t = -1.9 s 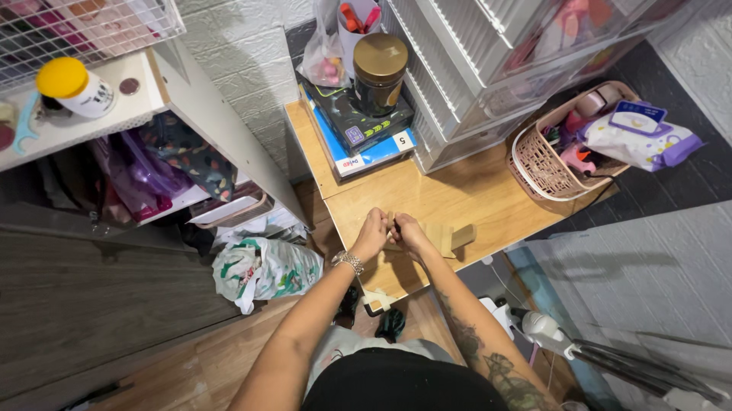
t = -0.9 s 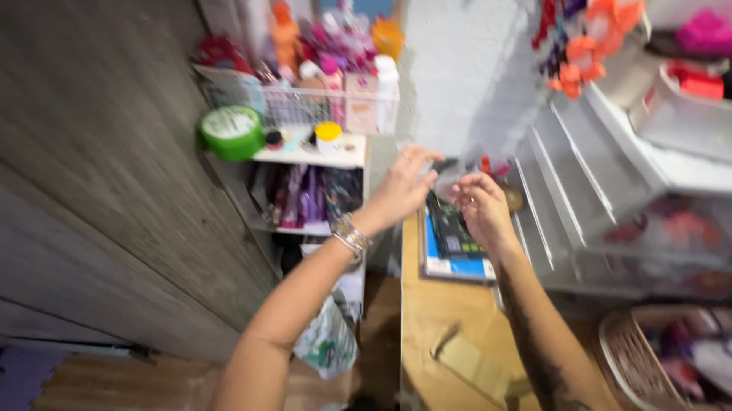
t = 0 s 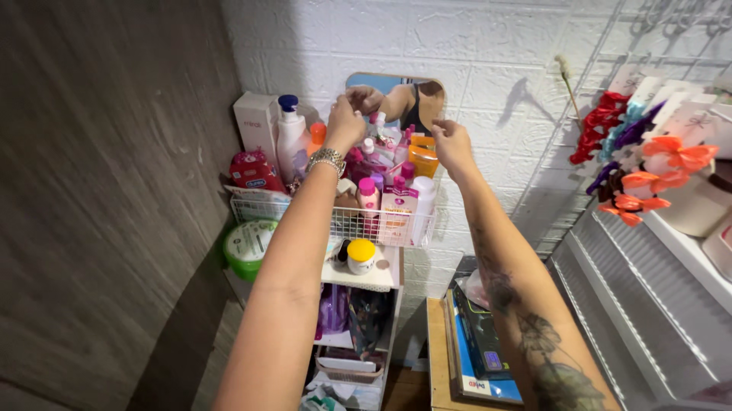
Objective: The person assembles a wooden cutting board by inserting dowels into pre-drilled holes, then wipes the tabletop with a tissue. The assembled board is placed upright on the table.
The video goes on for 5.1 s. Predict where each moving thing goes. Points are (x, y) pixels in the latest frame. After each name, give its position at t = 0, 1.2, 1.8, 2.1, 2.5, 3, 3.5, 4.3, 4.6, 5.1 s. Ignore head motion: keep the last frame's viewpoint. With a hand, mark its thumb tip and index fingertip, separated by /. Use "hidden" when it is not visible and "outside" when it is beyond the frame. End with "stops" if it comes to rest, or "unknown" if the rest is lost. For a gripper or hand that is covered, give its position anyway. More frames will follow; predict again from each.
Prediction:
wood-backed mirror panel: (396, 110) hidden outside outside outside outside outside outside outside outside
right hand: (435, 127)/(434, 122) (619, 339)/(621, 335) outside outside outside outside outside outside outside outside

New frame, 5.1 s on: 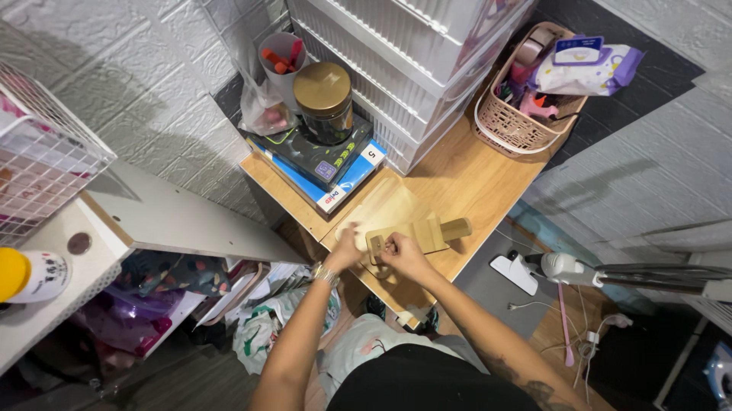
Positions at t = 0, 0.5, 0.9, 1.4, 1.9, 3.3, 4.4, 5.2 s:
wood-backed mirror panel: (384, 218) (384, 218) (384, 218) (384, 218) (384, 218) (384, 218) (374, 229) (383, 236)
wooden stand with two uprights: (416, 237) (419, 241) (411, 243) (412, 241) (397, 247) (406, 257) (415, 253) (454, 258)
left hand: (364, 247)/(355, 229) (374, 252)/(365, 233) (357, 244)/(357, 242) (356, 235)/(354, 240) (360, 245)/(351, 247) (345, 234)/(339, 224) (369, 263)/(343, 215) (354, 240)/(342, 233)
right hand: (380, 253)/(388, 247) (387, 239)/(385, 243) (368, 233)/(368, 242) (364, 235)/(367, 242) (383, 227)/(378, 224) (443, 225)/(451, 216) (467, 255)/(466, 247) (509, 267)/(507, 256)

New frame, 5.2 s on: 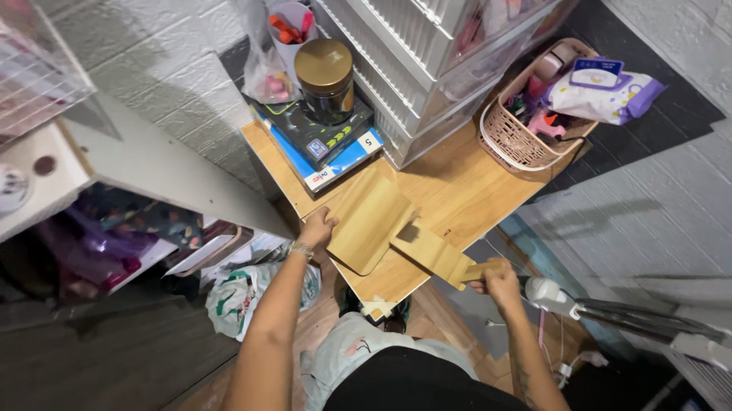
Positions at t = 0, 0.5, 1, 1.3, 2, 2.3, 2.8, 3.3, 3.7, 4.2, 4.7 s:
wood-backed mirror panel: (369, 221) (315, 205) (371, 172) (397, 180) (414, 170) (412, 190) (400, 207) (402, 214) stops
wooden stand with two uprights: (435, 253) (398, 246) (380, 244) (383, 248) (380, 245) (378, 245) (386, 254) (389, 256) (393, 254) (398, 253) (400, 252)
left hand: (340, 221)/(330, 212) (282, 226)/(278, 221) (313, 214)/(309, 206) (349, 209)/(346, 205) (349, 208)/(333, 185) (346, 220)/(341, 212) (350, 220)/(346, 220) (348, 225)/(346, 219) stops
right hand: (487, 271)/(488, 260) (449, 245)/(447, 239) (421, 237)/(423, 229) (416, 239)/(423, 222) (454, 183)/(455, 164) (446, 191)/(445, 180) (429, 203)/(426, 194) (432, 202)/(425, 195) (432, 196)/(426, 190) stops

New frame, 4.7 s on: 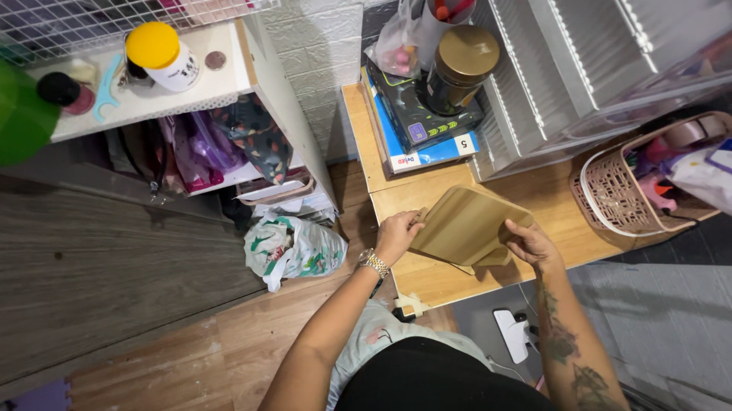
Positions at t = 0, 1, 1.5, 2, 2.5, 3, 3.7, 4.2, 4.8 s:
wood-backed mirror panel: (470, 226) (462, 234) (466, 231) (457, 217) (455, 221) (450, 220) (456, 221) (452, 224) (455, 232)
wooden stand with two uprights: (457, 265) (440, 252) (443, 253) (443, 253) (443, 253) (443, 253) (443, 253) (444, 256) (470, 267)
small wooden dowel: hidden hidden hidden (510, 258) (495, 257) (490, 254) (497, 253) (505, 252) (493, 252)
left hand: (423, 225)/(419, 213) (412, 209)/(410, 214) (432, 211)/(426, 194) (430, 206)/(433, 192) (427, 208)/(430, 195) (425, 207)/(428, 193) (431, 208)/(435, 196) (426, 209)/(430, 195) (429, 212)/(435, 199)
right hand: (509, 222)/(504, 212) (494, 241)/(490, 228) (500, 236)/(496, 223) (513, 250)/(520, 245) (502, 249)/(501, 248) (500, 251)/(499, 248) (502, 251)/(501, 248) (503, 249)/(511, 248) (498, 256)/(496, 251)

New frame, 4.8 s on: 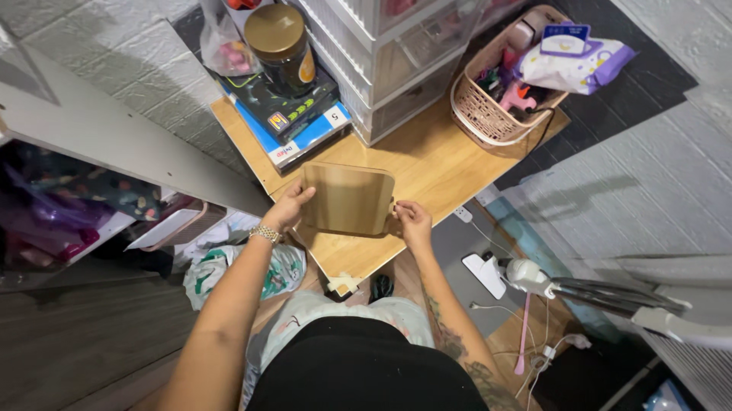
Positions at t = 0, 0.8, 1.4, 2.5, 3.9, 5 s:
left hand: (313, 189)/(318, 176) (312, 190)/(318, 178) (316, 190)/(320, 177) (304, 183)/(309, 177) (314, 192)/(312, 190) (314, 190)/(317, 182)

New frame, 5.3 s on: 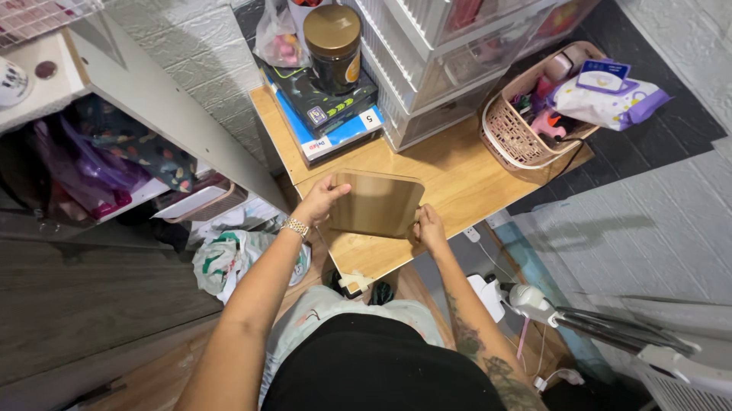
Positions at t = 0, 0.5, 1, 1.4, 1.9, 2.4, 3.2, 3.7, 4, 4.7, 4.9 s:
wooden stand with two uprights: (411, 233) (413, 233) (415, 231) (415, 229) (418, 227) (416, 228) (413, 227) (415, 225) (377, 238) stops
left hand: (348, 187)/(351, 180) (349, 188)/(352, 179) (351, 187)/(353, 179) (351, 187)/(354, 178) (352, 187)/(355, 178) (351, 188)/(354, 180) (348, 188)/(351, 181) (342, 188)/(343, 176) (323, 200)/(327, 201) (331, 203)/(331, 202) (338, 208)/(335, 190)
right hand: (423, 207)/(417, 215) (424, 206)/(417, 213) (426, 207)/(420, 214) (426, 204)/(419, 211) (424, 205)/(424, 207) (425, 210)/(424, 208) (420, 202)/(418, 207) (424, 204)/(418, 207) (422, 208)/(418, 203) (418, 209)/(418, 202) (416, 206)/(421, 193)

